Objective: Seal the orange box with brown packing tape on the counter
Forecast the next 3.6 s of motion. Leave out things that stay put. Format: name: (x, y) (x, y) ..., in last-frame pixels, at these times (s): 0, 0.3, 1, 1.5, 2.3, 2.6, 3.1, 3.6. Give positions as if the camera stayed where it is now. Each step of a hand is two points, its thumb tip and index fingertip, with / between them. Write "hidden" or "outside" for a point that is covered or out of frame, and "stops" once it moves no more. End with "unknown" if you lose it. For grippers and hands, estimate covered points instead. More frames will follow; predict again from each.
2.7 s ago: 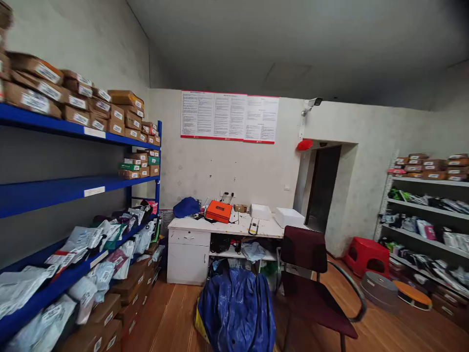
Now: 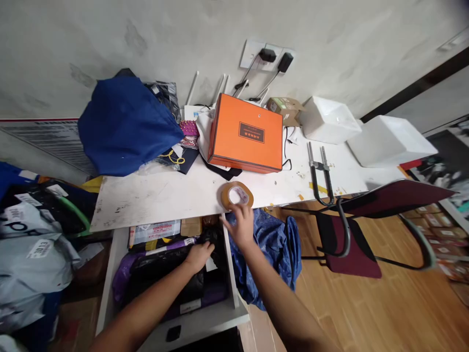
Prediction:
white paper sheet: (211, 264) (212, 267) (214, 279) (231, 301) (252, 283) (254, 289) (246, 267) (225, 280)
left hand: (210, 257)/(211, 254) (216, 271)/(214, 270) (215, 297)/(218, 301) (212, 288)/(218, 287) (222, 272)/(223, 272) (220, 270)/(223, 271) (221, 278)/(223, 279) (218, 274)/(216, 276)
right hand: (223, 220)/(225, 213) (215, 270)/(215, 275) (223, 298)/(216, 294) (246, 322)/(245, 326) (271, 297)/(276, 301) (266, 303)/(266, 300) (226, 289)/(229, 269) (229, 285)/(227, 288)

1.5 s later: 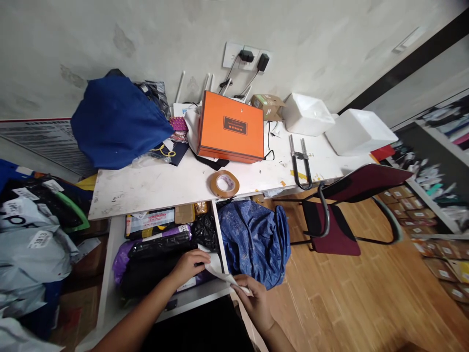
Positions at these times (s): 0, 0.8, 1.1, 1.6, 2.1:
white paper sheet: (222, 273) (240, 257) (242, 261) (236, 246) (217, 260)
left hand: (205, 265)/(210, 264) (214, 251)/(215, 252) (212, 250)/(215, 251) (213, 256)/(215, 258) (211, 255)/(209, 257)
right hand: (233, 284)/(232, 287) (253, 261)/(259, 266) (250, 267)/(250, 266) (218, 264)/(219, 248) (221, 262)/(219, 265)

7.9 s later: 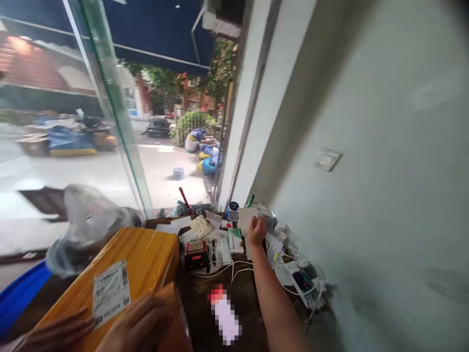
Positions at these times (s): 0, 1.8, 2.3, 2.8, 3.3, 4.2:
brown packing tape roll: (171, 315) (210, 336) (140, 271) (143, 278) (146, 285) (172, 303)
white paper sheet: (247, 226) (251, 251) stops
yellow-orange taped box: (114, 288) (114, 288) (114, 288) (114, 288) (117, 301) (127, 296)
left hand: (171, 324)/(176, 320) (89, 314)/(77, 319) (72, 250)/(63, 256) (114, 286)/(115, 292) (101, 258)/(120, 270) outside/(124, 315)
right hand: (256, 215)/(254, 219) outside/(197, 323) (138, 278)/(150, 249) unknown

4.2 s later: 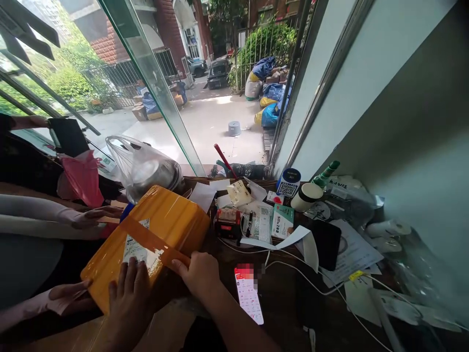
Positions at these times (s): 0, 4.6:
brown packing tape roll: (185, 268) (136, 271)
yellow-orange taped box: (149, 246) (116, 269)
left hand: (149, 285)/(140, 264) (90, 266)/(101, 259)
right hand: (174, 260)/(190, 265) (143, 229)/(138, 246)

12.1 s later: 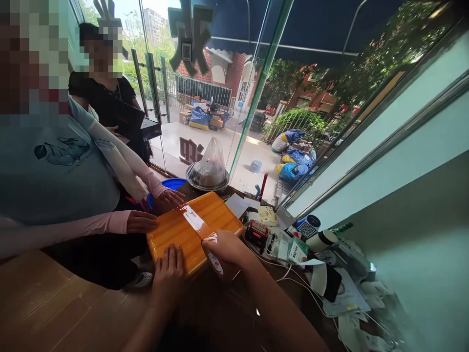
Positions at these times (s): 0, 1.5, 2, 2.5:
brown packing tape roll: (219, 258) hidden (211, 222) (173, 201)
yellow-orange taped box: (194, 235) (193, 242) (180, 213) (167, 221)
right hand: (205, 243)/(212, 242) (219, 250)/(226, 239) (189, 196)/(204, 198) (164, 198)/(171, 196)

